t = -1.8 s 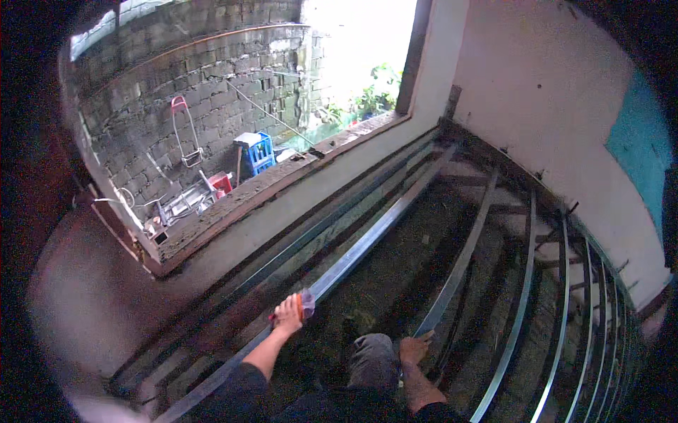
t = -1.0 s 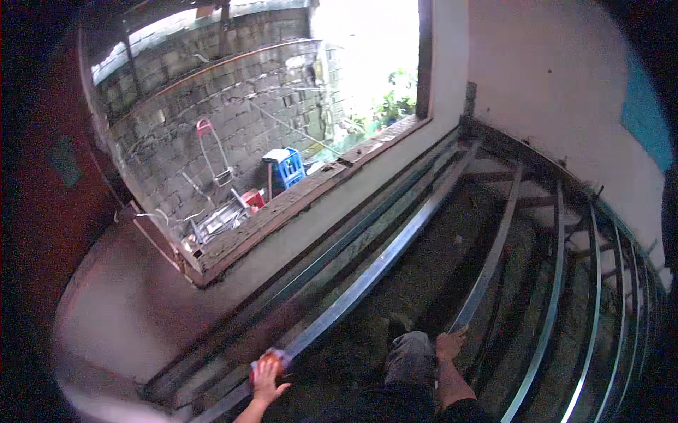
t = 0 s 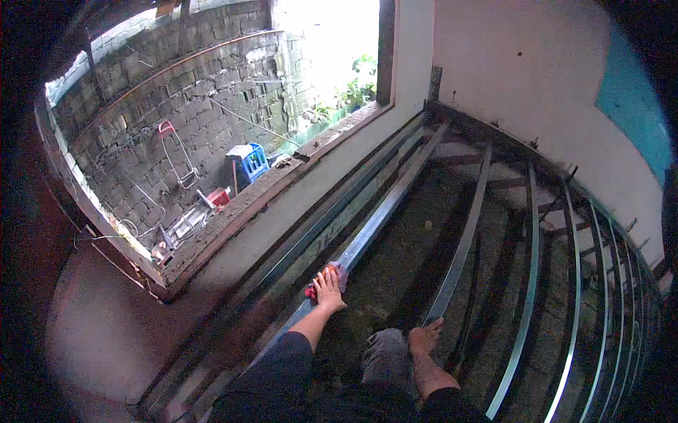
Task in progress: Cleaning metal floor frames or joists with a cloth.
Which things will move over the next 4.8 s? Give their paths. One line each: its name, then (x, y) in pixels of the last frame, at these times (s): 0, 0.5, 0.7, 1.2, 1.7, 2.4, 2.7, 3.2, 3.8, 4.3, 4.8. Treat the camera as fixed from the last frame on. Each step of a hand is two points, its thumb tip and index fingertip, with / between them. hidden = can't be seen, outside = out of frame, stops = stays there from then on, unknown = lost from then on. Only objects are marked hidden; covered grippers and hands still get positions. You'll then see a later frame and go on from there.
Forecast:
purple cloth with orange-yellow pad: (329, 278) (256, 364) (218, 403) (284, 334) (332, 267) (223, 403) (272, 342) (330, 286) (224, 407) (290, 333) (323, 288)
left hand: (345, 305)/(332, 271) (274, 395)/(260, 364) outside/(222, 402) (291, 364)/(283, 332) (347, 298)/(336, 264) (257, 413)/(234, 399) (300, 367)/(277, 340) (334, 322)/(329, 290) (247, 420)/(225, 403) (316, 348)/(290, 321) (337, 311)/(319, 280)
right hand: (421, 328)/(445, 320) (425, 327)/(446, 317) (423, 326)/(446, 317) (424, 330)/(449, 321) (420, 329)/(444, 320) (424, 327)/(447, 317) (423, 329)/(445, 318) (417, 332)/(432, 323) (424, 325)/(450, 317) stops

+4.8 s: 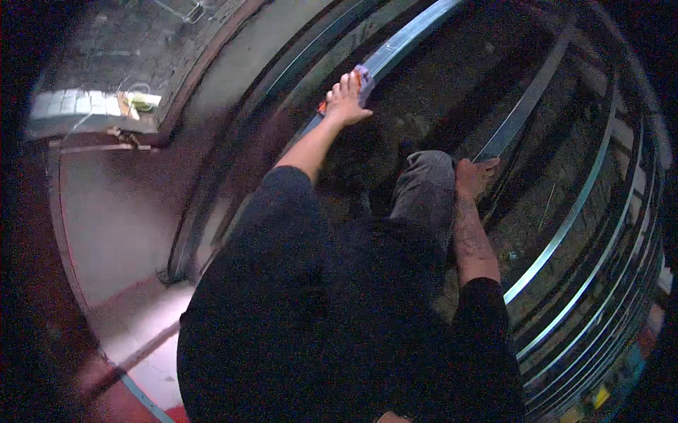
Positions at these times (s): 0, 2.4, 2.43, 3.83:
purple cloth with orange-yellow pad: (353, 85) (272, 159) (268, 159) (228, 244)
left hand: (368, 114)/(348, 74) (261, 158)/(250, 153) (260, 161)/(246, 153) (237, 250)/(223, 233)
right hand: (470, 160)/(501, 163) (459, 151)/(486, 146) (458, 147)/(485, 144) (465, 157)/(497, 157)

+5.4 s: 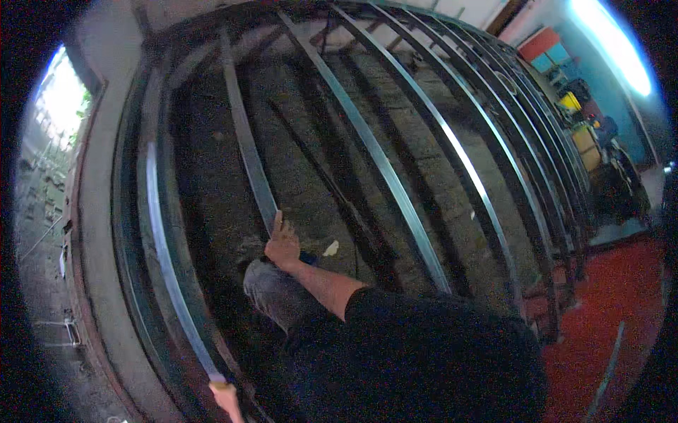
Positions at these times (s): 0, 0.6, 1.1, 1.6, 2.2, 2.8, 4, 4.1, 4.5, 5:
purple cloth with orange-yellow pad: (219, 382) (174, 282) outside (241, 392) (170, 272) outside (203, 340) (230, 385) outside (186, 301)
left hand: (230, 384)/(213, 381) (181, 290)/(164, 286) outside (251, 396)/(240, 398) (172, 274)/(162, 276) outside (213, 344)/(198, 343) (239, 388)/(221, 386) outside (191, 304)/(178, 306)
right hand: (275, 239)/(285, 211) (276, 240)/(286, 214) (278, 238)/(290, 207) (287, 238)/(303, 216) (277, 247)/(291, 231) (280, 238)/(293, 222) (280, 238)/(297, 221) (279, 237)/(296, 218) (282, 233)/(303, 215) (284, 240)/(299, 225)

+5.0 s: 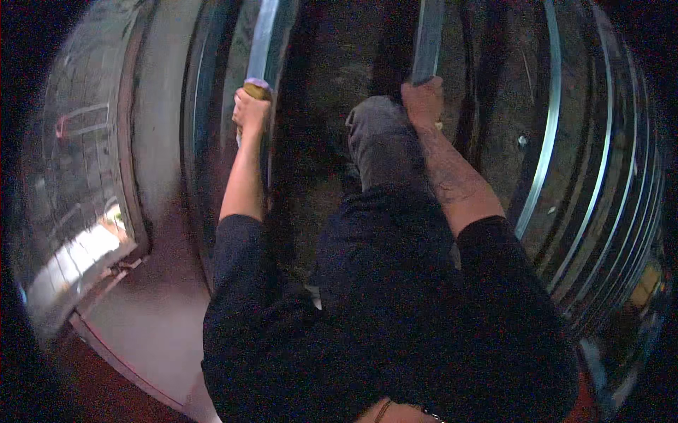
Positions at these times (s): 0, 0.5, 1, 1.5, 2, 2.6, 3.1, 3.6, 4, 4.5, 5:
purple cloth with orange-yellow pad: (255, 91) (258, 108) (257, 279) (255, 83) (248, 113) (256, 253) (265, 59) (249, 225) (249, 221) (251, 56) (253, 263)
left hand: (260, 96)/(243, 93) (261, 117)/(242, 109) (267, 276)/(248, 278) (259, 91)/(242, 88) (257, 118)/(240, 115) (267, 258)/(251, 254) (274, 70)/(254, 65) (252, 217)/(257, 213) (255, 218)/(256, 218) (255, 59)/(246, 60) (257, 258)/(258, 260)

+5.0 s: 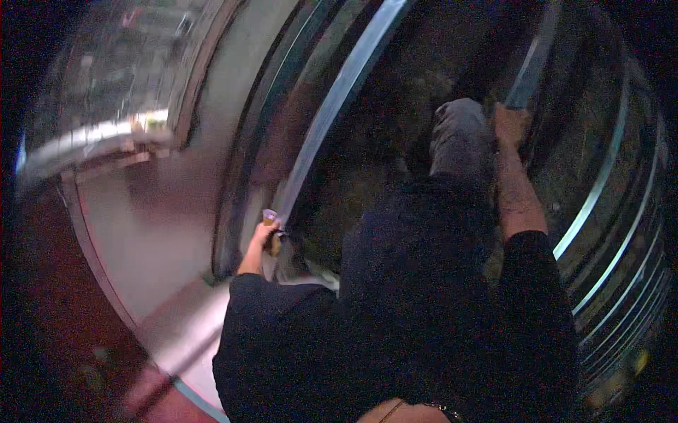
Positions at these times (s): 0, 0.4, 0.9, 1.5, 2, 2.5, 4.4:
purple cloth with orange-yellow pad: (272, 226) (298, 149) (312, 105) (281, 211) (314, 129) (267, 267) (259, 268)
left hand: (279, 222)/(278, 226) (312, 153)/(307, 155) (329, 108)/(315, 106) (282, 205)/(281, 209) (319, 125)/(315, 127) (255, 269)/(253, 278) (270, 264)/(272, 263)
right hand: (488, 100)/(508, 109) (484, 103)/(509, 110) (469, 98)/(497, 103) (483, 95)/(492, 95) (446, 175)/(453, 157) (451, 193)/(453, 181) (499, 111)/(502, 109)

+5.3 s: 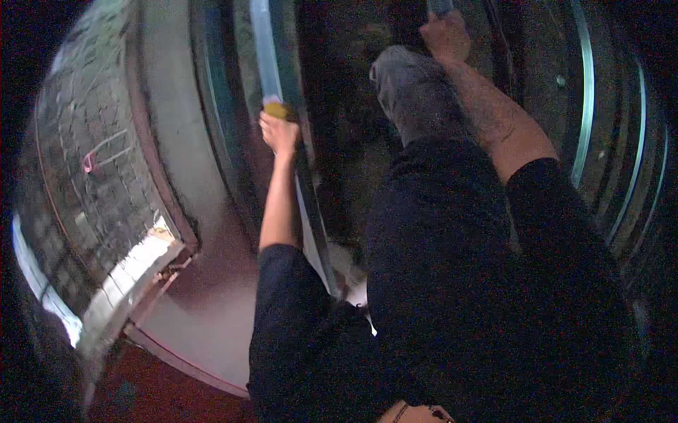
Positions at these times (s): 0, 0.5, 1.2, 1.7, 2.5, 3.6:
purple cloth with orange-yellow pad: (279, 110) (271, 61) (303, 233) (266, 28) (307, 238) (310, 230)
left hand: (285, 124)/(259, 114) (290, 76)/(248, 63) (319, 229)/(293, 224) (285, 43)/(244, 30) (322, 236)/(296, 236) (326, 234)/(301, 227)
right hand: (425, 21)/(441, 23) (434, 18)/(455, 15) (436, 21)/(460, 16) (434, 20)/(454, 11) (430, 19)/(450, 18) (437, 17)/(454, 17)

